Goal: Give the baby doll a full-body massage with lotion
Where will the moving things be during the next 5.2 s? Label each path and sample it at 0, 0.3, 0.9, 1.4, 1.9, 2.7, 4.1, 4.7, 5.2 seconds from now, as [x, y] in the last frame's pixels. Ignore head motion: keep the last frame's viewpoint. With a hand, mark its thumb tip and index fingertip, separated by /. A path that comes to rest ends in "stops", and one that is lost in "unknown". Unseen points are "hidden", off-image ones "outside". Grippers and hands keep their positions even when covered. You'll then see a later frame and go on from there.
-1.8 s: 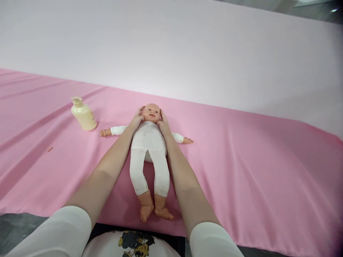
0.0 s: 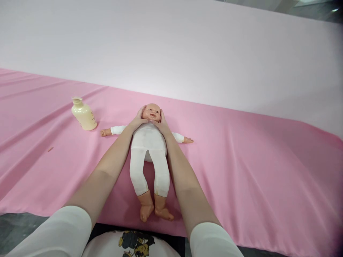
left hand: [149, 121]/[146, 106] [147, 120]/[146, 106] [146, 110]/[147, 106] [149, 114]/[146, 106] [144, 109]/[148, 108] [61, 83]/[76, 86] [74, 84]/[89, 99] [166, 101]/[175, 97] [170, 119]/[167, 109]
right hand: [151, 120]/[162, 109] [155, 115]/[161, 108] [160, 113]/[161, 109] [156, 114]/[161, 108] stops

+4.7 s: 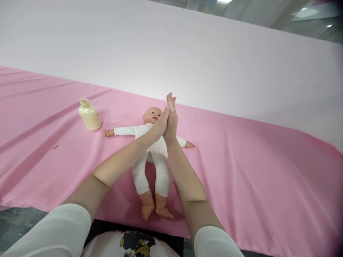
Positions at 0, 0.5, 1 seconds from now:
left hand: [170, 105]/[178, 102] [172, 122]/[170, 112] [178, 115]/[183, 102]

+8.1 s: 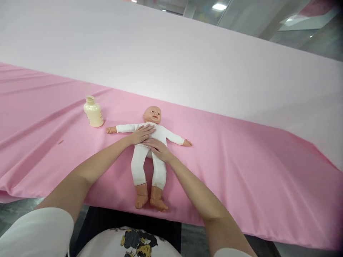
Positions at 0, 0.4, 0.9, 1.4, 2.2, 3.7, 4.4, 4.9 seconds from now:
left hand: [150, 135]/[156, 130] [152, 138]/[154, 126] [151, 138]/[156, 128] [148, 133]/[151, 126] [144, 129]/[147, 123] [143, 129]/[143, 124] [142, 128]/[142, 126] [141, 129]/[140, 126]
right hand: [150, 146]/[142, 143] [151, 139]/[151, 129] [150, 134]/[149, 126] [149, 139]/[155, 130] [143, 150]/[143, 137] [161, 132]/[163, 128] [158, 135]/[154, 131] [165, 135]/[166, 135]

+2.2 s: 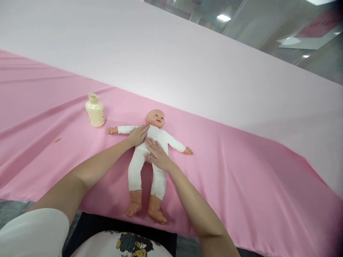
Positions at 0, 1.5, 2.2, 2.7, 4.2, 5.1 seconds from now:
left hand: [146, 133]/[149, 126] [144, 131]/[145, 126] [143, 131]/[144, 128] [143, 132]/[141, 129] [136, 125]/[124, 110] [140, 130]/[147, 123]
right hand: [144, 154]/[145, 140] [163, 137]/[165, 132] [160, 140]/[156, 135] [167, 140]/[168, 140] [175, 138]/[186, 131] [166, 139]/[167, 130]

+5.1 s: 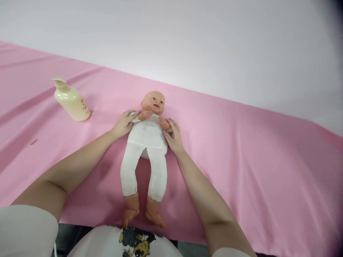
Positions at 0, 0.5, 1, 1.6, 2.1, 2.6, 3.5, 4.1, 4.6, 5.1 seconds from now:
left hand: [132, 121]/[140, 111] [127, 113]/[121, 103] [131, 114]/[122, 99] [133, 121]/[143, 116] [130, 115]/[126, 105] unknown
right hand: [164, 131]/[166, 120] [187, 124]/[183, 118] [176, 128]/[181, 118] [172, 133]/[167, 120] [175, 126]/[179, 121] [178, 127]/[204, 118] [170, 131]/[170, 121] [171, 130]/[169, 122] [172, 128]/[173, 121] [168, 129]/[166, 122]

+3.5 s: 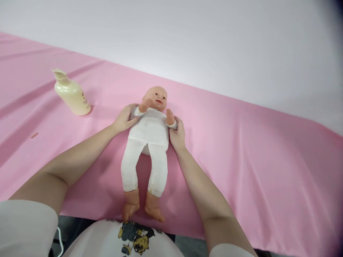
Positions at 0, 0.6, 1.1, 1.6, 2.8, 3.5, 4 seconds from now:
left hand: [139, 116]/[139, 106] [134, 115]/[135, 105] [133, 114]/[133, 103] [137, 119]/[143, 112] [134, 112]/[133, 100] [134, 112]/[134, 103] [138, 117]/[143, 110]

